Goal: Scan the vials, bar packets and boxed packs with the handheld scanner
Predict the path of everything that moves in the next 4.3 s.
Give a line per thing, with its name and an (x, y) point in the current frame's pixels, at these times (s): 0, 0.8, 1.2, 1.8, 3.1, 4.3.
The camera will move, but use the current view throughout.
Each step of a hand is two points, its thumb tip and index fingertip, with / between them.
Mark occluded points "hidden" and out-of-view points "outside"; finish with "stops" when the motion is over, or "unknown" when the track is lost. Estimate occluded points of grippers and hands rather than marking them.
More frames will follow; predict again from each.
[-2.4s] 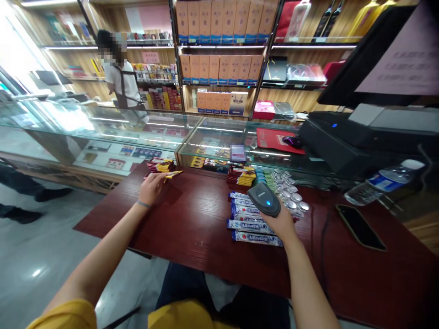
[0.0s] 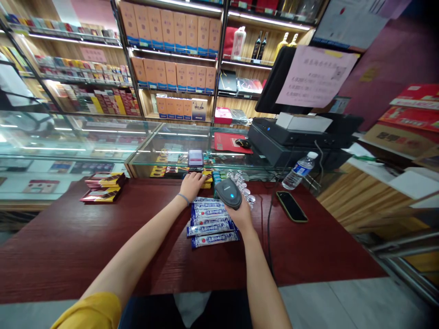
gray handheld barcode scanner: (228, 192) (218, 197) (207, 207) (214, 203) (224, 198) (230, 193)
yellow and maroon snack packet: (203, 175) (175, 181) (172, 181) (167, 177) (102, 192) (96, 196)
left hand: (202, 182)/(208, 178) (173, 186)/(170, 186) (170, 187)/(166, 187) (164, 181)/(163, 181) (100, 202)/(110, 195) (202, 185)/(210, 177)
right hand: (224, 203)/(229, 189) (216, 209)/(219, 194) (210, 220)/(208, 204) (214, 214)/(215, 201) (218, 209)/(224, 195) (224, 204)/(229, 191)

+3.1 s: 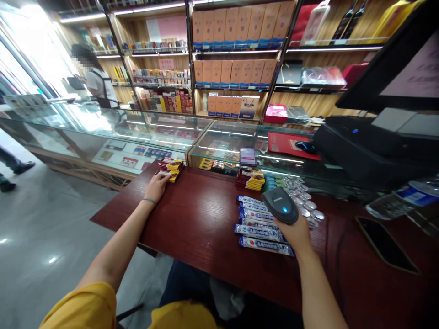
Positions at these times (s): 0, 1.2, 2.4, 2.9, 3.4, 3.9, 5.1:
gray handheld barcode scanner: (281, 205) (289, 201) (261, 209) (262, 208) (271, 206) (274, 206) (287, 201)
yellow and maroon snack packet: (252, 175) (255, 176) (221, 177) (220, 176) (188, 164) (165, 173) (166, 174)
left hand: (167, 181)/(173, 177) (253, 185)/(263, 179) (220, 181)/(216, 180) (218, 181)/(215, 179) (185, 167)/(184, 164) (164, 179)/(169, 175) (243, 191)/(249, 182)
right hand: (272, 215)/(280, 201) (281, 211)/(288, 199) (263, 221)/(262, 205) (265, 221)/(265, 204) (270, 216)/(274, 204) (272, 216)/(277, 205) (281, 212)/(289, 200)

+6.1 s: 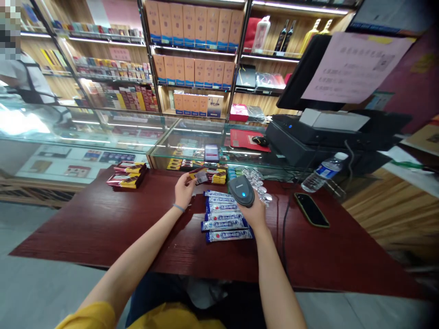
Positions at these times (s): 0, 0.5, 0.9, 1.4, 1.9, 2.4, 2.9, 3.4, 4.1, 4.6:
gray handheld barcode scanner: (241, 190) (222, 199) (222, 201) (227, 197) (233, 195) (236, 194) (237, 193) (245, 189) stops
yellow and maroon snack packet: (199, 176) (187, 176) (187, 175) (178, 169) (128, 168) (122, 178) stops
left hand: (198, 179)/(195, 176) (184, 180)/(181, 179) (184, 180)/(181, 179) (176, 172)/(174, 172) (125, 174)/(128, 168) (123, 187)/(130, 182) (123, 188)/(132, 179) (162, 182)/(168, 175) (215, 182)/(223, 175) (211, 178)/(216, 176)
right hand: (236, 201)/(244, 188) (224, 212)/(224, 195) (223, 213)/(223, 197) (226, 209)/(227, 196) (229, 206)/(233, 194) (231, 205)/(235, 195) (232, 204)/(238, 190) (238, 198)/(244, 188) stops

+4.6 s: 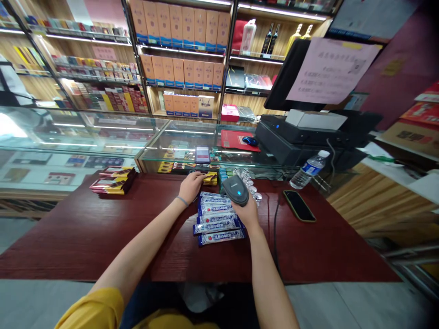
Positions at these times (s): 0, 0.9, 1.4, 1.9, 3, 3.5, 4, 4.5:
gray handheld barcode scanner: (236, 190) (212, 203) (214, 203) (221, 197) (225, 197) (229, 194) (235, 191) (235, 190)
yellow and maroon snack packet: (205, 175) (177, 177) (176, 177) (156, 165) (109, 183) (110, 184) (106, 185) (106, 185)
left hand: (202, 180)/(207, 177) (175, 181)/(171, 181) (174, 181)/(171, 181) (150, 168)/(150, 165) (110, 192)/(118, 185) (113, 190)/(118, 180) (185, 189)/(192, 182) (210, 185)/(215, 177)
right hand: (230, 200)/(236, 187) (215, 214)/(213, 196) (214, 214)/(214, 197) (221, 208)/(223, 197) (223, 205)/(226, 195) (224, 205)/(230, 193) (231, 201)/(235, 188) (231, 201)/(235, 189)

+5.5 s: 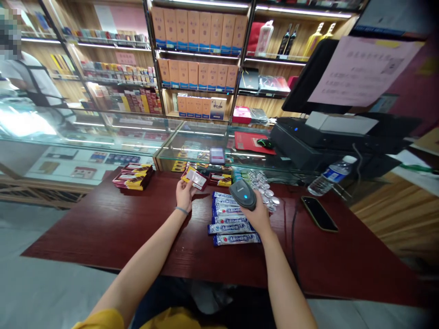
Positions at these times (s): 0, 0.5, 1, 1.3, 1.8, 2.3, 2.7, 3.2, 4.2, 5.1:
gray handheld barcode scanner: (243, 194) (231, 203) (232, 202) (236, 201) (241, 200) (244, 199) (244, 198) (247, 196) (250, 192) (245, 193)
yellow and maroon snack packet: (195, 178) (193, 177) (192, 178) (184, 170) (129, 156) (134, 167) stops
yellow and maroon snack packet: (220, 177) (220, 177) (220, 177) (220, 177) (220, 177) (220, 177) (220, 177) (220, 177) (223, 178) (201, 177)
left hand: (192, 180)/(188, 180) (190, 180)/(187, 181) (190, 181)/(186, 181) (181, 174)/(177, 175) (128, 160)/(126, 158) (136, 170)/(140, 170) (141, 172)/(145, 170) (163, 173)/(166, 165) (222, 185)/(230, 182) (199, 181)/(194, 178)
right hand: (241, 205)/(247, 191) (231, 215)/(230, 199) (233, 215)/(233, 199) (235, 211)/(236, 200) (238, 209)/(241, 197) (240, 207)/(243, 197) (239, 208)/(243, 197) (242, 206)/(246, 193) (246, 203)/(251, 191) (242, 205)/(247, 193)

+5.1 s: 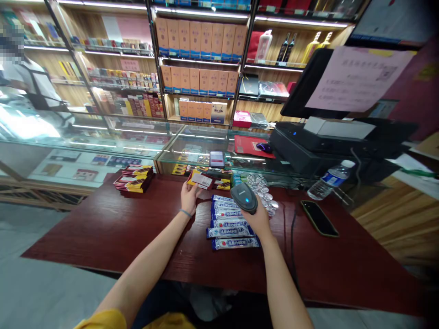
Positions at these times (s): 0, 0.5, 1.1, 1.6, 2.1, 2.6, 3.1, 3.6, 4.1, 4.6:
gray handheld barcode scanner: (244, 196) (229, 207) (232, 203) (238, 201) (239, 201) (240, 201) (243, 200) (249, 197) stops
yellow and maroon snack packet: (200, 180) (195, 179) (194, 179) (169, 172) (133, 182) (130, 183) (133, 182) (130, 183) stops
left hand: (198, 184)/(194, 181) (192, 183)/(189, 182) (192, 182)/(188, 182) (164, 176)/(161, 175) (135, 186)/(141, 183) (133, 188)/(141, 184) (140, 185)/(141, 178) (201, 191)/(208, 185) (222, 189)/(230, 185) (221, 190)/(226, 191)
right hand: (241, 208)/(246, 196) (232, 219)/(230, 203) (233, 215)/(233, 202) (236, 213)/(238, 200) (236, 212)/(239, 199) (237, 213)/(240, 199) (240, 211)/(244, 197) (245, 208)/(250, 194) stops

